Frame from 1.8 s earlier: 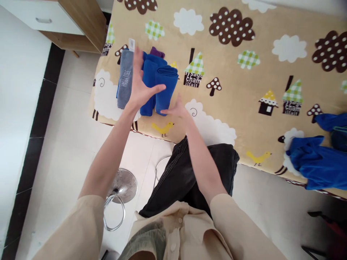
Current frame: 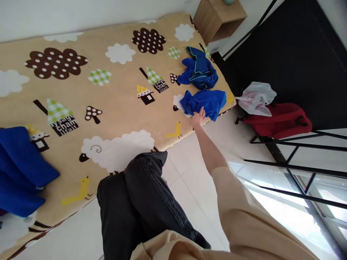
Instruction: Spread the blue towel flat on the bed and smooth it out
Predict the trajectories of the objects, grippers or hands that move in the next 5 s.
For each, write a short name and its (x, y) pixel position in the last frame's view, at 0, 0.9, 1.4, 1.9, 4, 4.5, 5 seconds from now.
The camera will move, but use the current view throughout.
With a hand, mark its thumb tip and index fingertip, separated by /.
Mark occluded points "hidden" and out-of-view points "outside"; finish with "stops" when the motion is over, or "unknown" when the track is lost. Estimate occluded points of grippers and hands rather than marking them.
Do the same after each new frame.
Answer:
long blue towel: (200, 103) outside outside outside hidden hidden (112, 246)
right hand: (191, 117)/(190, 114) outside outside outside outside outside (253, 249)/(247, 231)

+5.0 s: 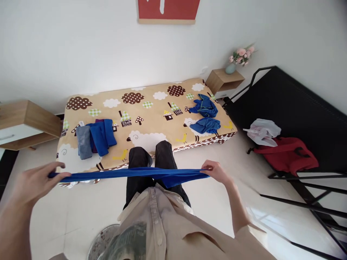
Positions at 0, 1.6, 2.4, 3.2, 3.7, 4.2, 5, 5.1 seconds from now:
long blue towel: (136, 173) (154, 142) (154, 118) (154, 125) (154, 129) (162, 126) stops
right hand: (199, 170)/(203, 171) (193, 118)/(195, 120) unknown

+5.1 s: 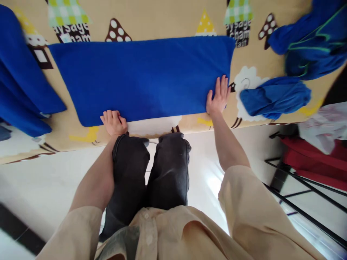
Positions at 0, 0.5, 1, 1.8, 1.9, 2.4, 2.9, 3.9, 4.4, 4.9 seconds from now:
left hand: (122, 118)/(121, 115) (117, 117)/(118, 116) (167, 105)/(166, 103) (161, 95)/(158, 82) (150, 96)/(147, 82) (99, 97)/(87, 84) (95, 98)/(89, 92) (172, 79)/(173, 65) (113, 64)/(108, 48) (81, 52)/(69, 34)
right hand: (211, 91)/(218, 78) (212, 93)/(222, 78) (214, 91)/(222, 78) (207, 96)/(217, 78) (207, 97)/(217, 78) (208, 95)/(219, 78) (209, 95)/(219, 79) (207, 98)/(218, 81) stops

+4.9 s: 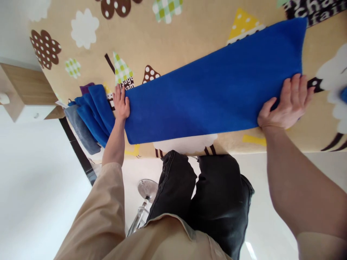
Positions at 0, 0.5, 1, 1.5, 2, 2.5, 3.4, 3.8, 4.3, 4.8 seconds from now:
left hand: (130, 95)/(124, 85) (144, 117)/(136, 106) (155, 130)/(149, 116) (155, 130)/(149, 116) (156, 130)/(149, 116) (155, 127)/(149, 117) (156, 130)/(150, 116) (156, 130)/(150, 116) (156, 129)/(152, 117) (146, 154)/(140, 142)
right hand: (263, 107)/(283, 79) (269, 101)/(284, 79) (273, 101)/(289, 79) (161, 108)/(157, 94) (180, 93)/(178, 76) (258, 46)/(264, 22) (240, 94)/(248, 74) (281, 91)/(297, 68) unknown

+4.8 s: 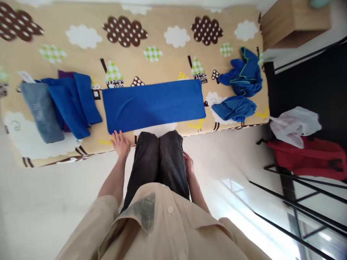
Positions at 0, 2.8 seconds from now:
left hand: (127, 139)/(121, 130) (160, 142)/(155, 136)
right hand: (183, 150)/(178, 151) (162, 122)/(154, 120)

